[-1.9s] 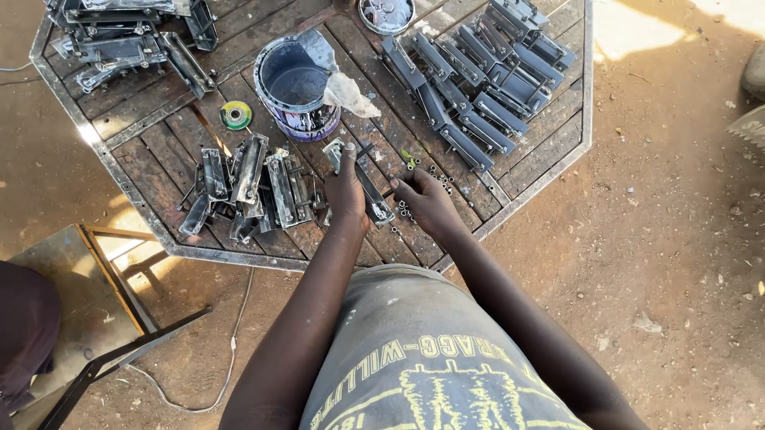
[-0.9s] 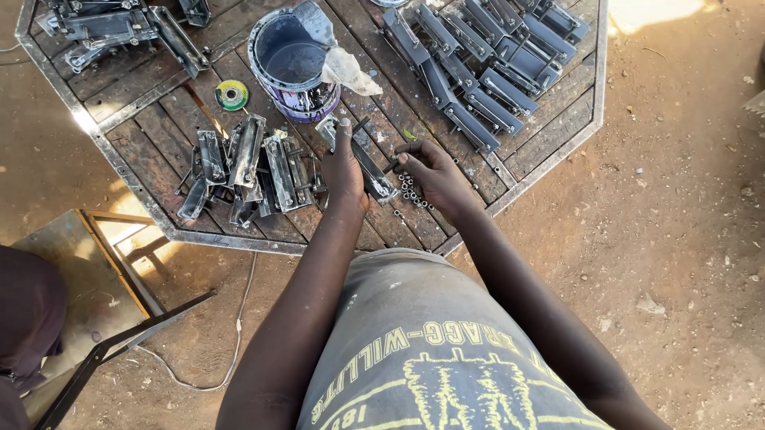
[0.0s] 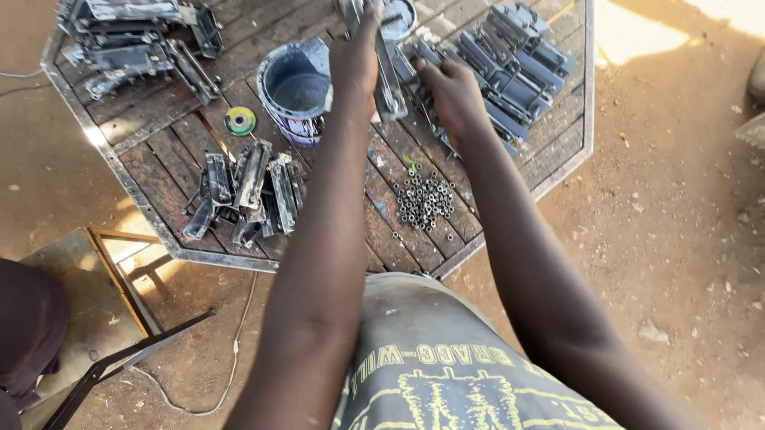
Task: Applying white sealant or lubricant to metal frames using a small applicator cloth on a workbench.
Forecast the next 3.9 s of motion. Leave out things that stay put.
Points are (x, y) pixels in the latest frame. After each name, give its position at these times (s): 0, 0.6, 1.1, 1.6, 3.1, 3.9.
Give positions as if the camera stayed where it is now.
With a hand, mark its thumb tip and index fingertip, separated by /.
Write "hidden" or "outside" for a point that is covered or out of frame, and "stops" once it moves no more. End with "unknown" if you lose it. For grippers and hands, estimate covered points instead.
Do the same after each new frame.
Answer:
metal bracket with bolt holes: (380, 57) (365, 103) (366, 107) (363, 104) (357, 93) (270, 45)
left hand: (373, 12)/(352, 33) (366, 48)/(345, 85) (359, 58)/(361, 91) (353, 54)/(349, 84) (324, 52)/(339, 81) outside
right hand: (419, 65)/(415, 84) (401, 114)/(399, 117) (402, 124)/(400, 104) (405, 118)/(402, 118) (416, 102)/(413, 92) (469, 90)/(459, 93)

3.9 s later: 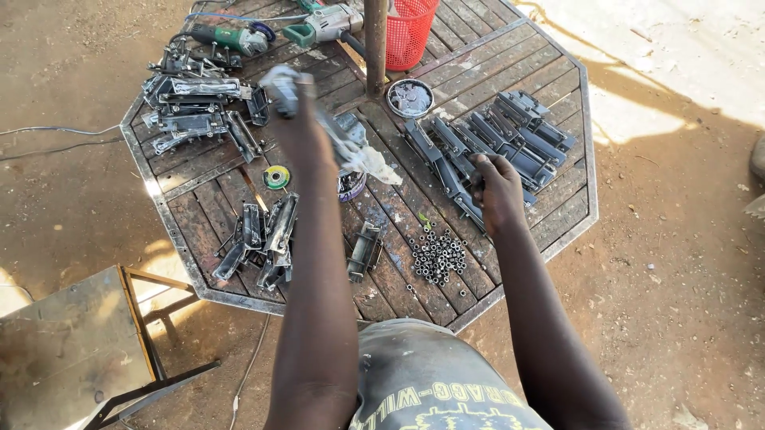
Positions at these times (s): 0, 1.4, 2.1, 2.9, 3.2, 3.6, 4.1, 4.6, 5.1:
metal bracket with bolt holes: (320, 119) (385, 143) (344, 153) (375, 160) (376, 160) (374, 150) (365, 158) (343, 175) (362, 221)
left hand: (303, 77)/(302, 86) (387, 98)/(369, 117) (330, 105)/(328, 132) (375, 109)/(354, 136) (377, 110)/(355, 136) (372, 98)/(347, 122) (354, 119)/(354, 141) (334, 126)/(344, 156) (349, 182)/(350, 206)
right hand: (479, 158)/(471, 161) (434, 149)/(421, 162) (419, 147)/(407, 160) (408, 165)/(406, 170) (410, 163)/(410, 165) (406, 149)/(407, 158) (408, 173)/(404, 168) (405, 181)/(395, 191) (422, 234)/(425, 234)

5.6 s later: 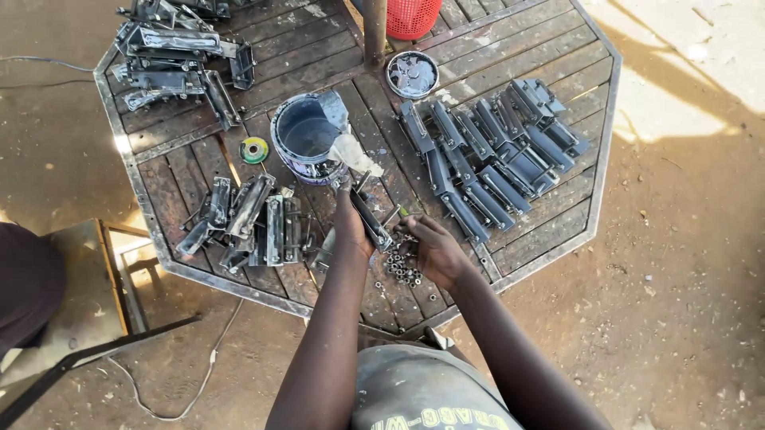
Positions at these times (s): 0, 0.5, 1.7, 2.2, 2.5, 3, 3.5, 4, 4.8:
metal bracket with bolt holes: (368, 216) (367, 188) (353, 188) (352, 193) (356, 200) (358, 206) (326, 231) (343, 230) (343, 232)
left hand: (348, 179)/(365, 196) (335, 155)/(368, 161) (321, 153)/(352, 160) (322, 161)/(352, 166) (328, 162)/(358, 168) (337, 169)/(349, 185) (316, 216)/(294, 219) (359, 251)/(355, 252) (347, 250)/(347, 247)
right hand: (409, 222)/(403, 220) (404, 193)/(399, 201) (398, 197)/(389, 191) (394, 207)/(383, 197) (393, 210)/(384, 202) (391, 212)/(385, 212) (424, 219)/(421, 221) (399, 253)/(397, 250) (417, 263)/(413, 261)

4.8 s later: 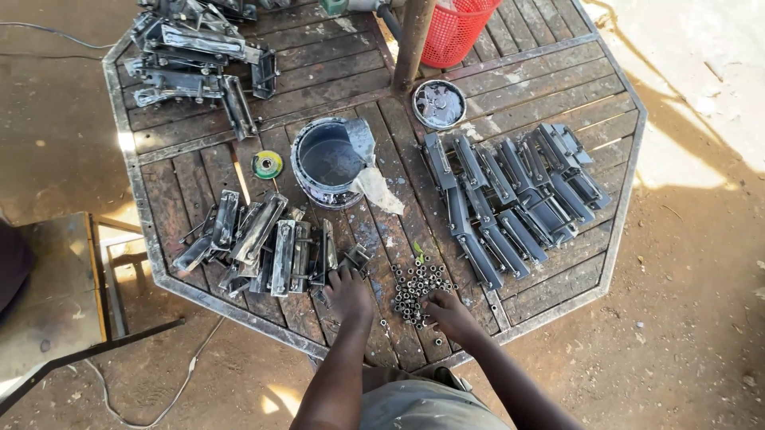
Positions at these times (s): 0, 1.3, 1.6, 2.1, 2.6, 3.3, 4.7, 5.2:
metal bracket with bolt holes: (353, 262) (365, 304) (371, 308) (363, 302) (328, 298) (375, 278) (311, 254) (305, 251)
paintbrush with rag-wrapped handle: (369, 171) (369, 171) (369, 171) (369, 171) (369, 171) (369, 171) (363, 120) (330, 148)
left hand: (356, 282)/(355, 277) (346, 289)/(352, 281) (355, 298)/(351, 282) (356, 300)/(358, 300) (326, 310)/(328, 309) (369, 295)/(375, 297) (313, 281)/(310, 298) (304, 278)/(309, 287)
right hand: (430, 307)/(424, 303) (407, 277)/(404, 297) (396, 278)/(398, 299) (366, 308)/(372, 304) (374, 314)/(368, 312) (387, 257)/(390, 254) (377, 130)/(386, 120) (332, 155)/(329, 143)

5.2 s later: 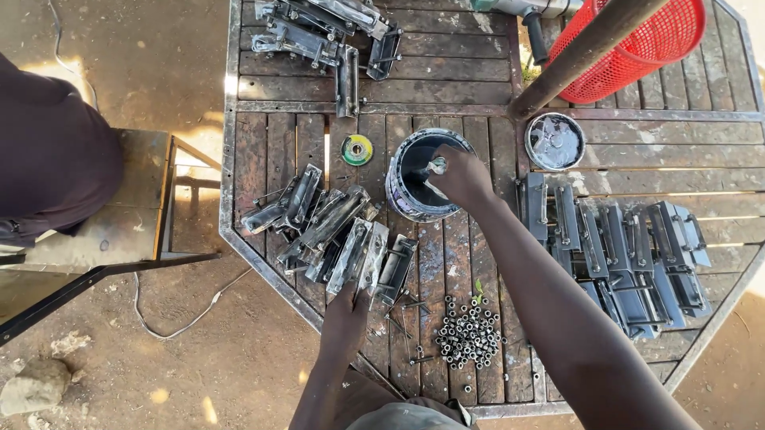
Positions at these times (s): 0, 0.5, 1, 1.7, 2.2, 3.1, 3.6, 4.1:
metal bracket with bolt holes: (372, 263) (381, 261) (381, 265) (390, 259) (389, 247) (416, 249) (415, 245) (419, 234)
paintbrush with rag-wrapped handle: (434, 167) (438, 182) (461, 180) (507, 174) (495, 205) (494, 217) (519, 208) (522, 204)
left hand: (363, 291)/(364, 301) (372, 290)/(363, 280) (371, 291)/(371, 297) (377, 292)/(365, 277) (360, 277)/(365, 267) (378, 268)/(378, 244) (372, 267)/(377, 245) (380, 257)/(389, 243)
right hand: (434, 176)/(433, 160) (442, 192)/(437, 171) (462, 176)/(466, 163) (546, 163)/(527, 171) (515, 185)/(513, 186) (496, 194)/(499, 194) (530, 185)/(532, 187) (539, 181)/(541, 183)

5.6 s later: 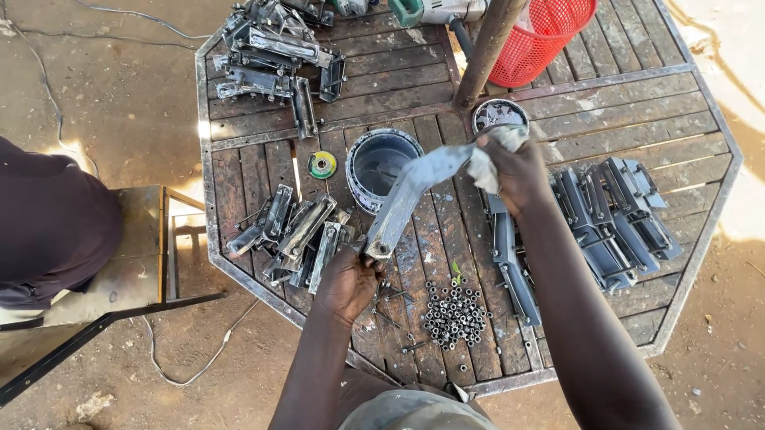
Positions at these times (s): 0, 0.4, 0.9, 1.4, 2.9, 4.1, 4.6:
metal bracket with bolt holes: (396, 213) (385, 198) (395, 203) (389, 197) (421, 195) (439, 267) (369, 248)
paintbrush with rag-wrapped handle: (464, 161) (425, 224) (459, 182) (438, 252) (469, 192) (505, 246) (529, 268)
left hand: (365, 250)/(365, 259) (362, 244)/(367, 245) (368, 234)/(365, 246) (366, 234)/(369, 238) (389, 221)/(392, 224) (409, 294)/(415, 292) (330, 261)/(337, 256)
right hand: (479, 139)/(482, 139) (423, 236)/(423, 224) (465, 184)/(473, 171) (436, 253)/(441, 238) (478, 174)/(488, 171) (514, 242)/(513, 231) (553, 261)/(552, 263)

